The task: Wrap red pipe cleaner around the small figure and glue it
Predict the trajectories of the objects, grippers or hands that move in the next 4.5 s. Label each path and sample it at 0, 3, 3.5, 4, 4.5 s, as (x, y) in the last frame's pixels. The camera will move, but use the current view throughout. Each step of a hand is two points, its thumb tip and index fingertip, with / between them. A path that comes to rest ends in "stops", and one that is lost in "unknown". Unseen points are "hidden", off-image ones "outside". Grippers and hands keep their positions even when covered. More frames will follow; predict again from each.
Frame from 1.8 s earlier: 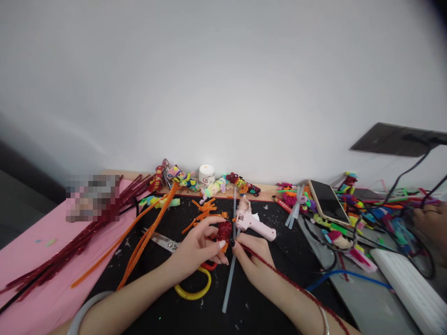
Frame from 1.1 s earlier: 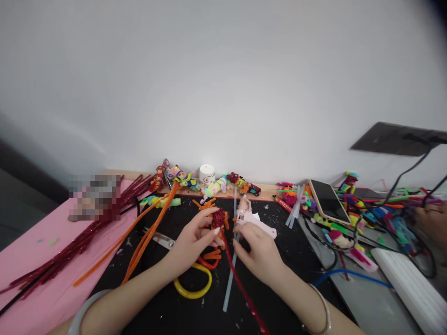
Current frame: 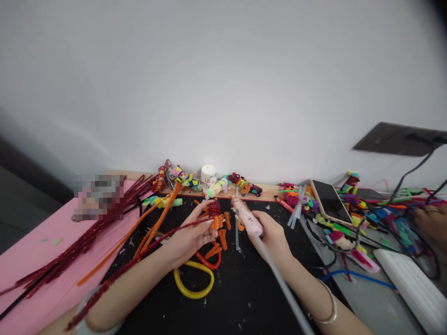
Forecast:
small red and orange figure: (215, 214) (212, 210) (211, 211) (224, 230) (227, 231)
glittery red pipe cleaner: (136, 259) (138, 260) (192, 277) (243, 283) (288, 274)
left hand: (213, 220)/(212, 201) (209, 216)/(208, 197) (213, 216)/(210, 199) (224, 238)/(228, 220) (226, 238)/(229, 218)
right hand: (249, 228)/(248, 217) (244, 231)/(244, 229) (256, 226)/(254, 207) (229, 265)/(241, 258) (244, 241)/(248, 258)

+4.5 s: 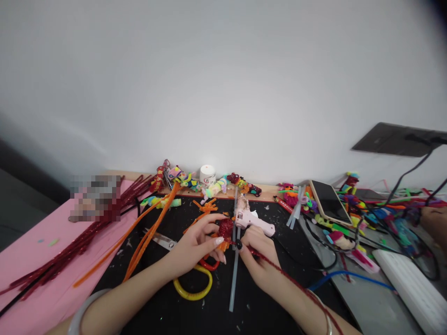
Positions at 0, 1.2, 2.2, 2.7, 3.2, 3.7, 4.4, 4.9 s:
left hand: (224, 239)/(227, 219) (223, 247)/(227, 220) (225, 250)/(227, 222) (226, 255)/(228, 222) (227, 253)/(229, 225) (228, 249)/(228, 223) (226, 246)/(229, 221) (226, 240)/(228, 221)
right hand: (242, 242)/(246, 259) (239, 241)/(240, 260) (236, 244)/(240, 263) (236, 245)/(245, 265) (233, 250)/(241, 268) (241, 245)/(247, 263) stops

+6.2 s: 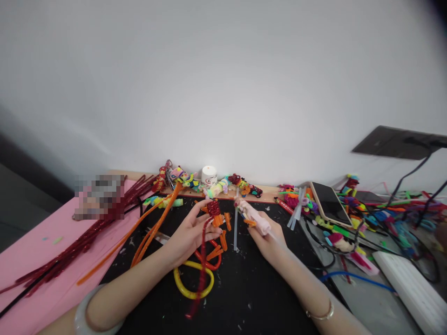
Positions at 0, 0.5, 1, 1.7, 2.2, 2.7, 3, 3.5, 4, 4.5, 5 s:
pink hot glue gun: (252, 217) (243, 232) (242, 231) (244, 229) (244, 228) (250, 218) (246, 220) (251, 221) stops
small red and orange figure: (214, 212) (214, 212) (215, 211) (213, 211) (213, 211) (214, 211) (214, 213) (225, 230) (225, 229) (222, 233) (223, 232)
glittery red pipe cleaner: (203, 268) (191, 277) (210, 276) (207, 276) (203, 276) (222, 274) (225, 278) (241, 281) (274, 275) (274, 271) (273, 269)
left hand: (214, 220)/(211, 201) (214, 220)/(211, 201) (214, 220)/(212, 202) (213, 219)/(210, 200) (212, 219)/(210, 200) (214, 218)/(210, 202) (215, 220)/(212, 203) (221, 236)/(229, 222) (226, 245)/(227, 220) stops
right hand: (251, 226)/(248, 219) (240, 242)/(243, 243) (242, 241)/(245, 244) (243, 235)/(242, 240) (243, 235)/(238, 235) (251, 225)/(251, 220) (254, 228)/(251, 211) (232, 256)/(239, 248) (244, 244)/(244, 255) (239, 240)/(240, 256) (237, 239)/(238, 255)

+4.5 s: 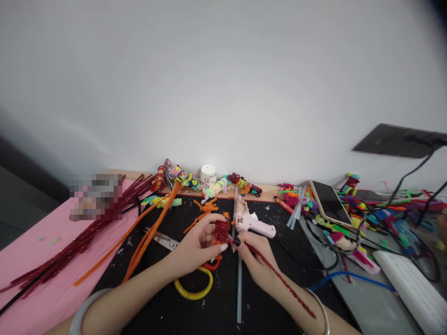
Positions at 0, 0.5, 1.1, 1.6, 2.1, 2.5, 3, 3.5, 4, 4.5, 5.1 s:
pink hot glue gun: (250, 221) (250, 221) (250, 221) (250, 221) (250, 221) (250, 221) (250, 221) (243, 219) (248, 215) (243, 233) (240, 232)
small red and orange figure: (221, 233) (222, 232) (224, 231) (224, 232) (224, 232) (223, 233) (222, 234) (212, 214) (209, 211) stops
glittery red pipe cleaner: (274, 272) (272, 269) (272, 266) (270, 266) (270, 266) (270, 268) (251, 283) (218, 262) (181, 243) (186, 253) (202, 268)
left hand: (227, 247)/(226, 223) (228, 245)/(226, 222) (228, 243)/(227, 217) (226, 246)/(226, 219) (226, 243)/(227, 220) (226, 242)/(226, 221) (223, 244)/(227, 225) (215, 222)/(211, 203) (211, 219)/(208, 201) stops
right hand: (238, 240)/(239, 256) (237, 239)/(238, 255) (237, 237)/(239, 253) (238, 237)/(240, 254) (238, 238)/(240, 255) (237, 239)/(238, 255) (232, 256)/(234, 270) (254, 230)/(250, 212) (250, 225)/(249, 212) (236, 237)/(237, 238) (238, 240)/(241, 245)

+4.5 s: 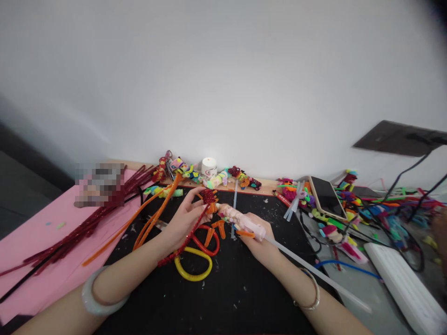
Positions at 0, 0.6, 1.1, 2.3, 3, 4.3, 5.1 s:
pink hot glue gun: (242, 221) (240, 221) (242, 220) (241, 221) (242, 220) (246, 207) (249, 208)
small red and orange figure: (210, 200) (210, 201) (209, 199) (210, 199) (209, 199) (208, 198) (223, 220)
glittery red pipe cleaner: (187, 239) (202, 253) (195, 247) (196, 251) (191, 251) (200, 248) (266, 270)
left hand: (210, 206)/(206, 189) (211, 208)/(207, 192) (210, 205)/(206, 189) (210, 207)/(207, 191) (209, 206)/(206, 190) (211, 206)/(206, 189) (224, 230)/(225, 212)
right hand: (235, 226)/(236, 227) (237, 229)/(240, 234) (239, 226)/(241, 231) (237, 229)/(241, 232) (238, 227)/(243, 233) (252, 215)/(252, 203) (239, 236)/(242, 246)

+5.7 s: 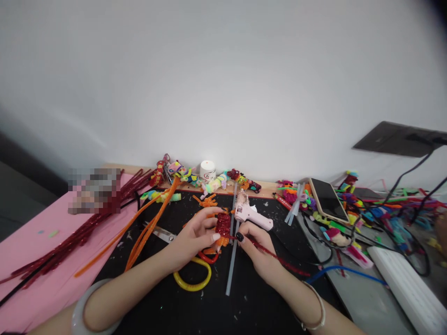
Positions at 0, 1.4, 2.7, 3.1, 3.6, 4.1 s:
glittery red pipe cleaner: (269, 253) (263, 260) stops
left hand: (222, 235)/(223, 213) (225, 243)/(226, 213) (228, 246)/(225, 219) (227, 243)/(225, 216) stops
right hand: (239, 235)/(242, 247) (234, 236)/(236, 251) (233, 237)/(233, 252) (233, 238)/(234, 252) stops

